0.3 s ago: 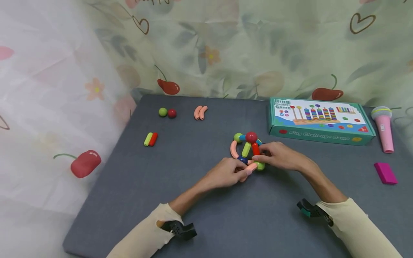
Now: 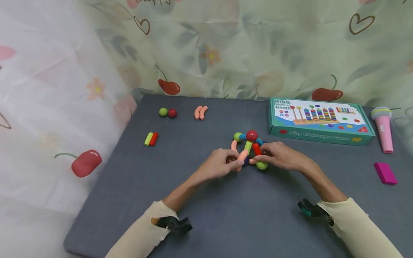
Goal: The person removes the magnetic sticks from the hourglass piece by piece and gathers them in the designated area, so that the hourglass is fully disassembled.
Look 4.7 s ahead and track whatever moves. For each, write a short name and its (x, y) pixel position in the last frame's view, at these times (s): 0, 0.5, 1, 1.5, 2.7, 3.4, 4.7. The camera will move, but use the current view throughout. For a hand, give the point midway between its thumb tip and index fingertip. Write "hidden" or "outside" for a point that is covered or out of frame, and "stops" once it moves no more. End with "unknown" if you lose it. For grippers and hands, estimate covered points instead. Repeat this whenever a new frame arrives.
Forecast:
pink curved magnetic stick: (243, 156) (217, 119) hidden hidden (209, 115) stops
red magnetic stick: (257, 150) (256, 151) (256, 151) (256, 151) (256, 154) (216, 131) hidden
green magnetic ball: (262, 165) (262, 165) (262, 165) (262, 165) (263, 155) stops
left hand: (242, 163) (218, 115) (213, 112) (213, 112) (251, 151) (213, 134) (180, 135)

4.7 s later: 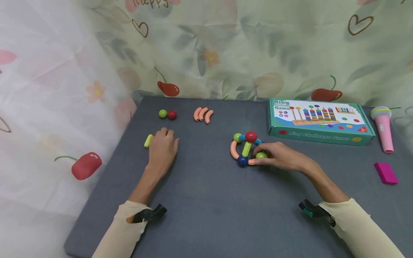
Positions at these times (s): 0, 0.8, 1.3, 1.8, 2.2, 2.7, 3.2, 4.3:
green magnetic ball: (261, 156) (240, 148) (154, 115) stops
left hand: (179, 137) (238, 147) (158, 115) (157, 114) (159, 113) (163, 110) (237, 132) (252, 137)
right hand: (251, 159) (251, 157) (252, 163) (252, 163) (252, 163) (252, 163) (253, 160) (251, 145)

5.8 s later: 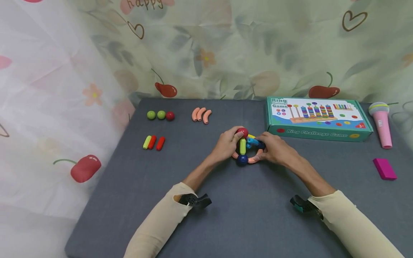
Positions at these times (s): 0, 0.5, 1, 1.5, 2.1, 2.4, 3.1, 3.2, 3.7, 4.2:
red magnetic ball: (243, 133) (244, 132) (244, 131) (191, 106) (145, 111) (148, 120) stops
left hand: (244, 131) (246, 132) (246, 131) (194, 106) (149, 112) (151, 121) (153, 118) (159, 115) (236, 141) (244, 143)

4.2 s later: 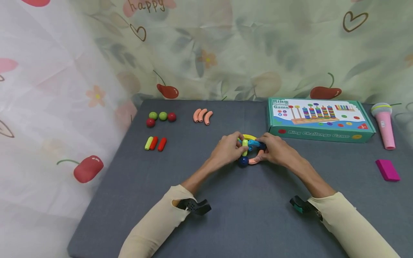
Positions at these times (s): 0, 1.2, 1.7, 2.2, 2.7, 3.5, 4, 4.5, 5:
lime green magnetic stick: (245, 147) (180, 134) (177, 136) (173, 139) (168, 142) stops
blue magnetic stick: (241, 143) (241, 143) (241, 143) (241, 143) (246, 145) (247, 137) (210, 132) hidden hidden
left hand: (245, 144) (182, 135) (171, 142) (180, 138) (243, 142) (244, 139) (210, 133) (178, 145) (176, 144)

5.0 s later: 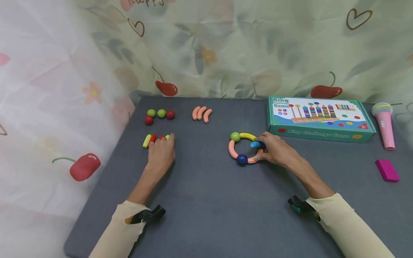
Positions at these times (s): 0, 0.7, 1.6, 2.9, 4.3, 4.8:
blue magnetic stick: (256, 145) (256, 145) (228, 139) (174, 146) stops
left hand: (174, 142) (246, 145) (228, 139) (205, 140) (234, 154) (236, 157)
right hand: (252, 148) (251, 149) (252, 148) (251, 148) (251, 157) (248, 160)

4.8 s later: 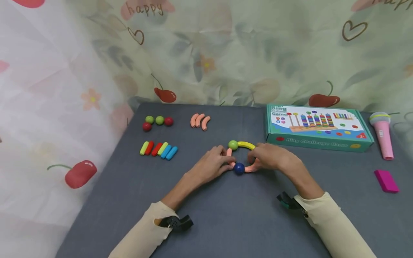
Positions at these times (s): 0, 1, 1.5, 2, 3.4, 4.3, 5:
pink curved magnetic stick: (230, 157) (223, 157) (215, 129) (210, 125) stops
green magnetic ball: (233, 145) (233, 145) (233, 145) (233, 145) (218, 139) (158, 126) (157, 126)
dark blue magnetic ball: (239, 168) (243, 156) stops
left hand: (234, 164) (226, 160) (217, 136) (211, 127) (221, 139) (160, 125) (202, 136)

